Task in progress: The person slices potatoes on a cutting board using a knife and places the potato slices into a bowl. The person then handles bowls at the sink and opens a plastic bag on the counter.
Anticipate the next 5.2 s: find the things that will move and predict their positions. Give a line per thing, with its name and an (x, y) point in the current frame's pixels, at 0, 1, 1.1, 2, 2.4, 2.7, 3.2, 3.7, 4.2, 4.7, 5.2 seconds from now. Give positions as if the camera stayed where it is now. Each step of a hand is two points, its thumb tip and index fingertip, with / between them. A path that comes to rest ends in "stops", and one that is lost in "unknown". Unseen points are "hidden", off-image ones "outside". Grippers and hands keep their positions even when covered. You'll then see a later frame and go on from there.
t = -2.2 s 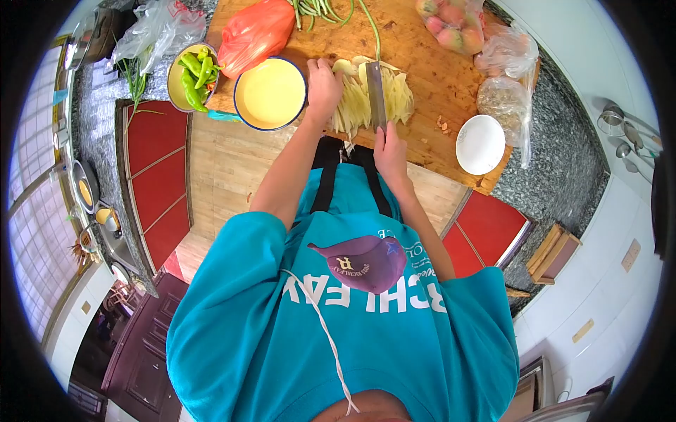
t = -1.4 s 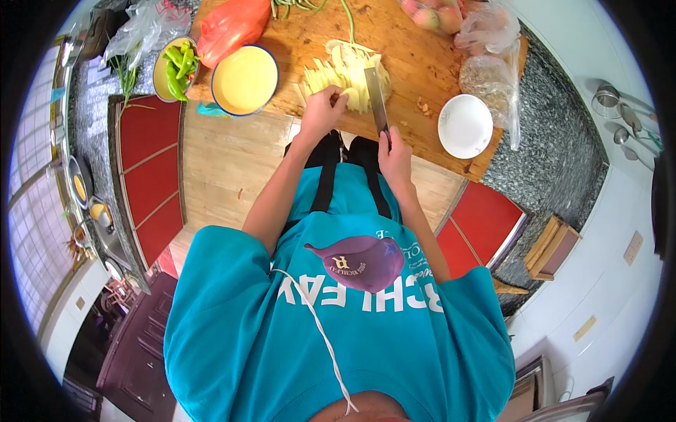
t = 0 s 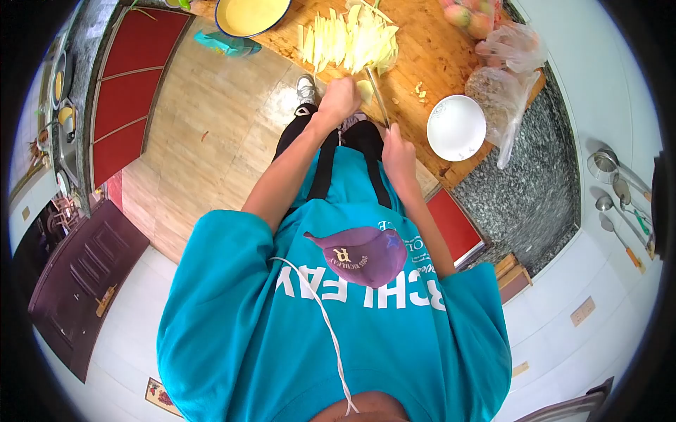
steel cleaver with black handle: (378, 99) (373, 101) (374, 99) (369, 96) (372, 94) (368, 94) (367, 93) (366, 97) (373, 85) (412, 68) (395, 53)
left hand: (357, 89)/(351, 90) (358, 87)/(351, 91) (359, 88)/(352, 92) (357, 91)/(353, 93) (357, 90)/(352, 93) (358, 91)/(352, 92) (357, 90)/(351, 91) (357, 90)/(352, 94) (357, 89)/(353, 92) (329, 48)/(297, 32) (346, 44)/(309, 32)
right hand: (385, 133)/(388, 133) (382, 131)/(385, 132) (382, 131)/(386, 133) (375, 128)/(379, 125) (380, 129)/(384, 129) (373, 126)/(378, 124) (375, 126)/(379, 127) (375, 129)/(379, 130) (381, 118)/(387, 120) (412, 87)/(405, 99) (393, 70)/(389, 83)

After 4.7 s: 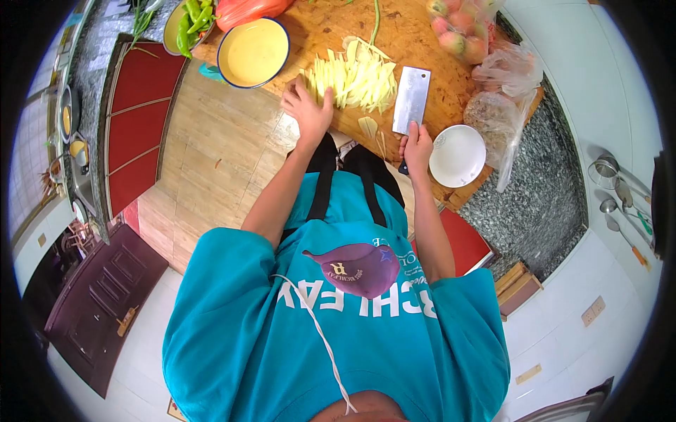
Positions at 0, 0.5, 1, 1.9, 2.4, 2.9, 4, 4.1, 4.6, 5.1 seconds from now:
steel cleaver with black handle: (411, 103) (394, 90) (393, 87) (386, 77) (308, 53) (282, 54) (365, 69) (372, 74) (342, 81) (332, 65)
pile of sliced potato strips: (352, 78) (354, 76) (360, 73) (366, 61) (290, 45) (264, 54) (255, 54) stops
left hand: (331, 91)/(299, 77) (346, 86)/(310, 76) (357, 83)/(320, 71) (386, 68)/(345, 50) (300, 43)/(261, 43) (262, 49)/(239, 50) (300, 36)/(296, 35) (324, 61)/(318, 64) (323, 84)/(318, 84) (328, 81)/(323, 84)
right hand: (412, 123)/(406, 134) (393, 108)/(390, 121) (391, 106)/(389, 119) (381, 104)/(375, 114) (305, 86)/(306, 96) (287, 80)/(293, 89) (365, 94)/(366, 106) (369, 103)/(372, 114) (350, 114)/(356, 119) (341, 95)/(345, 89)

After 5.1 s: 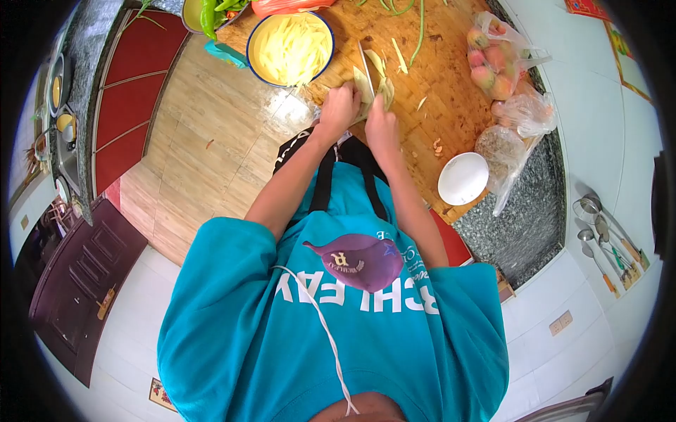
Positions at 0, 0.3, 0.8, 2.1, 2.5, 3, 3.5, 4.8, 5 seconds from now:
steel cleaver with black handle: (368, 76) (365, 78) (362, 68) (365, 83) (362, 76) (421, 100) (411, 140) (406, 105) (406, 106)
left hand: (359, 91)/(353, 92) (358, 95)/(352, 96) (357, 94)/(352, 95) (356, 94)/(352, 95) (357, 95)/(352, 95) (345, 94)/(345, 93) (353, 123)/(347, 106) (371, 86)/(371, 74) (376, 83)/(372, 76)
right hand: (372, 108)/(377, 103) (372, 114)/(375, 112) (366, 102)/(370, 100) (368, 116)/(373, 114) (364, 107)/(367, 106) (414, 127)/(411, 135) (406, 161)/(402, 172) (395, 124)/(386, 131) (398, 126)/(391, 135)

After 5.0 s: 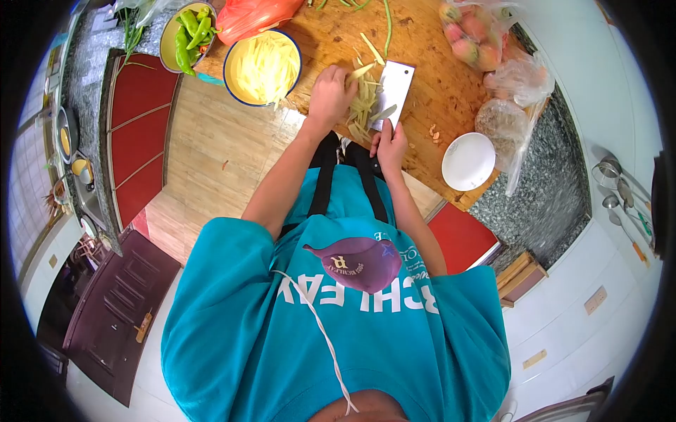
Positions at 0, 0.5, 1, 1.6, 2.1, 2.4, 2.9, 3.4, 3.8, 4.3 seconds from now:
steel cleaver with black handle: (391, 98) (411, 116) (395, 111) (391, 108) (393, 96) (388, 100) (388, 101) (409, 102) (401, 116) (401, 125)
left hand: (354, 82)/(348, 75) (386, 111)/(378, 116) (386, 112)/(379, 116) (384, 115)/(378, 117) (383, 116)/(378, 118) (382, 115)/(378, 117) (381, 118)/(377, 118) (373, 109)/(369, 107) (372, 64)/(376, 47) (356, 99)/(354, 83)
right hand: (386, 120)/(381, 130) (405, 143)/(407, 149) (394, 146)/(399, 146) (393, 144)/(397, 141) (393, 133)/(397, 131) (392, 136)/(396, 136) (392, 138)/(396, 136) (405, 131)/(407, 133) (396, 139)/(392, 144) (396, 145)/(391, 155)

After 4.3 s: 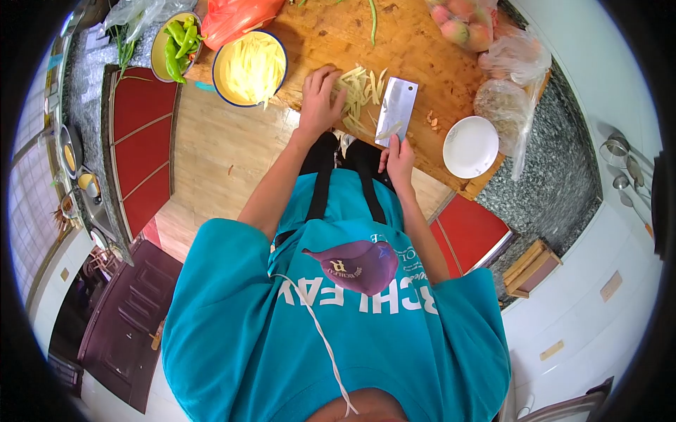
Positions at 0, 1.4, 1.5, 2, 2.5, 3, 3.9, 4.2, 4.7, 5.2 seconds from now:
steel cleaver with black handle: (396, 114) (295, 60) (279, 58) (342, 65) (404, 136) (381, 133) (349, 103) (353, 100) (300, 77) (267, 59)
left hand: (346, 91)/(342, 75) (304, 64)/(291, 51) (283, 63)/(273, 51) (250, 62)/(245, 53) (341, 105)/(339, 91) (347, 123)/(349, 105) (332, 110)/(329, 94) (348, 113)/(345, 93) (300, 92)/(285, 64) (254, 59)/(250, 51)
right hand: (393, 135)/(389, 146) (295, 99)/(293, 102) (281, 96)/(281, 102) (343, 89)/(337, 102) (400, 158)/(391, 163) (372, 153)/(364, 159) (338, 127)/(333, 137) (343, 125)/(336, 134) (300, 111)/(299, 124) (263, 89)/(263, 100)

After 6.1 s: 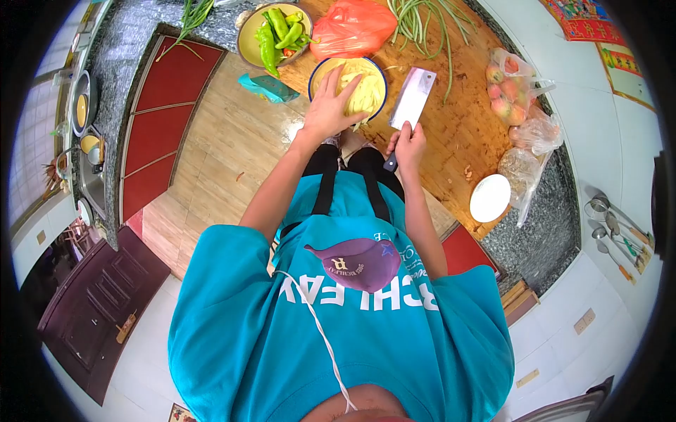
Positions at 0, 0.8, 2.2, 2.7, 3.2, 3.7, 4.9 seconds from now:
yellow enamel bowl with blue rim: (348, 90) (348, 90) (348, 90) (352, 83) (387, 77) (444, 80) (459, 65)
pile of sliced potato strips: (357, 92) (357, 92) (357, 92) (352, 84) (387, 78) (444, 81) (460, 66)
left hand: (363, 109)/(362, 75) (353, 102)/(362, 81) (334, 109)/(341, 92) (320, 95)/(328, 105) (354, 84)/(359, 95) (407, 77)/(407, 83) (304, 93)/(307, 94)
right hand: (406, 121)/(401, 131) (401, 122)/(414, 116) (365, 111)/(367, 101) (372, 105)/(365, 106) (402, 103)/(393, 106) (441, 105)/(434, 106) (314, 115)/(310, 111)

